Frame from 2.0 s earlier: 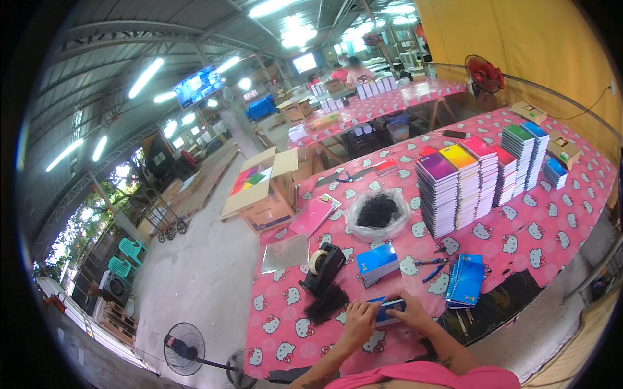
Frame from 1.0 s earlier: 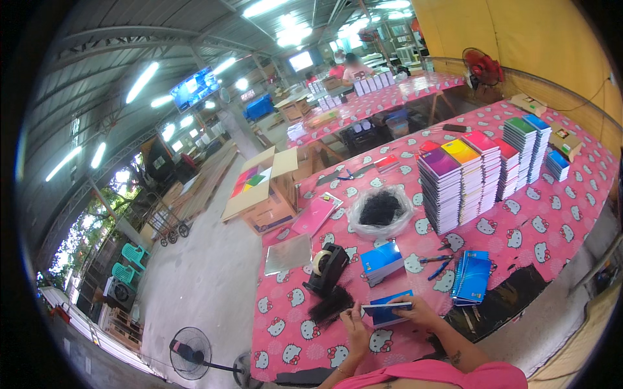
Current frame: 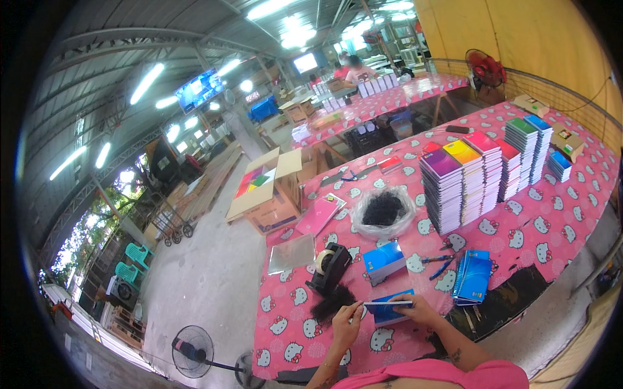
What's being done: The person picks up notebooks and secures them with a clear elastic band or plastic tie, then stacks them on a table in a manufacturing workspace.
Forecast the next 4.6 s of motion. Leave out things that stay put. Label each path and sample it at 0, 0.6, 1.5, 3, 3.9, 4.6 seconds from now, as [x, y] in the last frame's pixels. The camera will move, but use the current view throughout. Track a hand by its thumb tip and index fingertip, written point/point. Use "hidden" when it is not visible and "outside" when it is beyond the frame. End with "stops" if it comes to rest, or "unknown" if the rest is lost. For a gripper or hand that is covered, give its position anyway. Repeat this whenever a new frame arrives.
small blue notebook: [387, 303] [387, 303] [387, 303] [388, 305] [392, 299] [403, 293]
black spiral binding coil: [353, 310] [351, 309] [353, 308] [360, 308] [372, 293] [391, 280]
left hand: [362, 309]/[361, 302] [360, 307]/[358, 302] [360, 305]/[361, 300] [370, 310]/[369, 301] [383, 302]/[367, 281] [409, 330]/[389, 297]
right hand: [395, 310]/[392, 303] [394, 311]/[391, 303] [395, 309]/[391, 303] [395, 312]/[391, 304] [395, 304]/[393, 296] [408, 296]/[405, 287]

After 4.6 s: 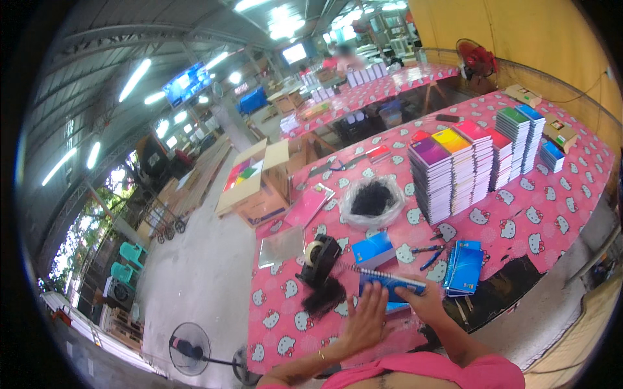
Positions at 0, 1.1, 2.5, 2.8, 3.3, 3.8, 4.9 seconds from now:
small blue notebook: [392, 287] [393, 299] [407, 316] [405, 321] [420, 323] [468, 269] hidden
left hand: [400, 324]/[378, 291] [380, 303]/[385, 286] [401, 320]/[406, 307] [396, 323]/[399, 315] [415, 319]/[416, 312] [448, 284]/[449, 270] [462, 261]/[457, 260]
right hand: [397, 290]/[394, 281] [387, 303]/[382, 295] [392, 322]/[391, 311] [393, 327]/[391, 315] [432, 316]/[433, 315] [473, 270]/[478, 261] [473, 257]/[476, 256]

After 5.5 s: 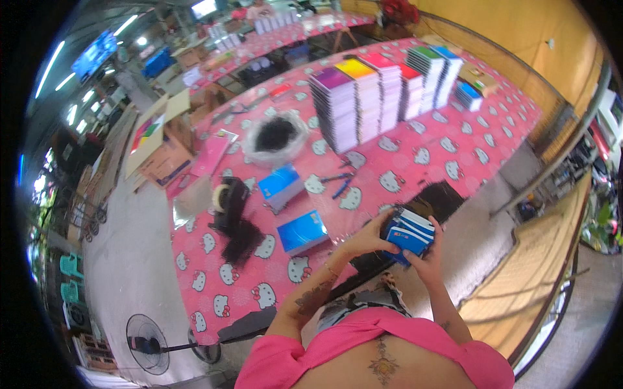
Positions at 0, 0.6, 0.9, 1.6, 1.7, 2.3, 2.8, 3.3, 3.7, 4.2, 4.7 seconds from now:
stack of blue spiral notebooks: [409, 234] [403, 235] [406, 238] [412, 221] [409, 213] [410, 205] [412, 199] [409, 205] [404, 206] stops
blue-handled pliers: [340, 183] [340, 183] [340, 183] [340, 183] [340, 183] [340, 183] [340, 183] [350, 183] [373, 222] [386, 230] [387, 227]
left hand: [396, 250]/[398, 210] [395, 261]/[392, 218] [403, 260]/[395, 209] [402, 220]/[389, 206] [397, 213]/[387, 205] [404, 210]/[392, 213] [411, 203]/[394, 211] [350, 189]/[343, 179] [380, 228]/[379, 220] [390, 219]/[394, 229] [391, 218]/[393, 227]
right hand: [406, 252]/[431, 218] [392, 253]/[422, 224] [393, 260]/[422, 232] [412, 213]/[406, 199] [408, 204]/[399, 197] [401, 201]/[395, 180] [404, 192]/[400, 183] [404, 200]/[394, 185] [392, 194]/[383, 171] [378, 202]/[374, 196] [378, 201]/[374, 198]

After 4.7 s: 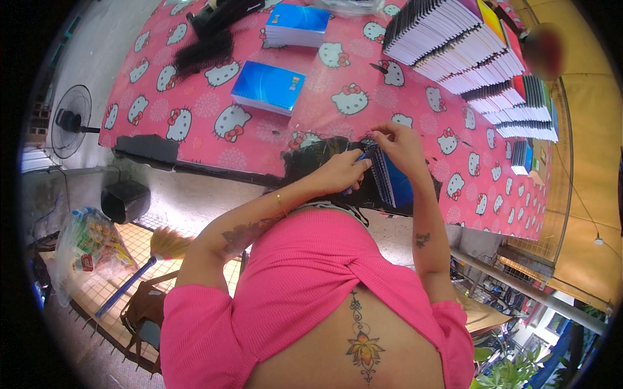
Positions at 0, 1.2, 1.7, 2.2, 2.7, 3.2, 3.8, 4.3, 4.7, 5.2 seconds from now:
blue-handled pliers: [357, 165] [353, 174] [381, 183] [359, 167] [358, 169] [362, 162] [356, 172] [355, 170] [356, 170] [360, 169]
left hand: [370, 162]/[362, 171] [362, 184]/[360, 169] [382, 194]/[390, 184] [364, 173]/[364, 165] [371, 161]/[367, 173] [374, 161]/[367, 172] [370, 165]/[363, 177] [367, 164]/[362, 176] [369, 163]/[363, 176] [372, 160]/[364, 173]
right hand: [375, 133]/[374, 127] [415, 132]/[420, 123] [407, 144]/[400, 136] [417, 130]/[417, 121] [374, 133]/[378, 127] [377, 131]/[377, 128] [372, 133]/[378, 132] stops

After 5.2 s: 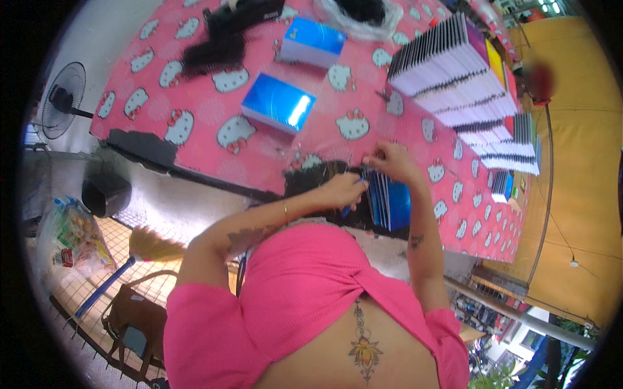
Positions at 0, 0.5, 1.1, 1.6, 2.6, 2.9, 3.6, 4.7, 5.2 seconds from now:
blue-handled pliers: [355, 192] [354, 188] [346, 186] [347, 180] [350, 197] [351, 192] [348, 195] [319, 182] [312, 185]
bunch of black coil offcuts: hidden hidden hidden [411, 138] hidden hidden hidden [380, 84] hidden
left hand: [366, 184]/[358, 195] [366, 183]/[358, 191] [360, 182]/[354, 190] [357, 183]/[353, 191] [361, 179]/[357, 193] [362, 179]/[356, 192] [359, 181]/[354, 195] [316, 164]/[321, 174] [311, 166]/[316, 170]
right hand: [365, 160]/[376, 158] [364, 162]/[374, 159] [367, 151]/[374, 152] [420, 123]/[413, 127] [364, 162]/[369, 160] [366, 157]/[372, 158] [363, 159]/[363, 159] [394, 73]/[384, 70] [392, 66]/[389, 60]

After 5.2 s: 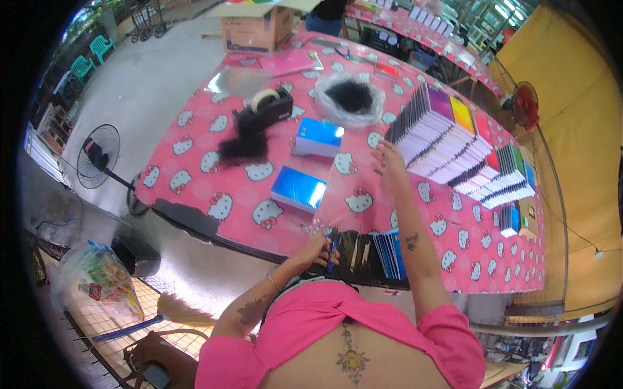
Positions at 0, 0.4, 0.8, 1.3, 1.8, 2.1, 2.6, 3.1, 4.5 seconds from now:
blue-handled pliers: [331, 254] [356, 257] [368, 254] [365, 256] [363, 257] [368, 245] [360, 255] [366, 243] [358, 256]
left hand: [328, 238]/[333, 241] [358, 249]/[361, 251] [371, 242]/[372, 251] [369, 243]/[370, 253] [366, 244]/[367, 252] [368, 242]/[366, 248] [363, 240]/[364, 248] [364, 242]/[360, 240] [359, 240]/[361, 249]
right hand: [380, 146]/[379, 141] [390, 243]/[398, 216] [386, 245]/[391, 231] stops

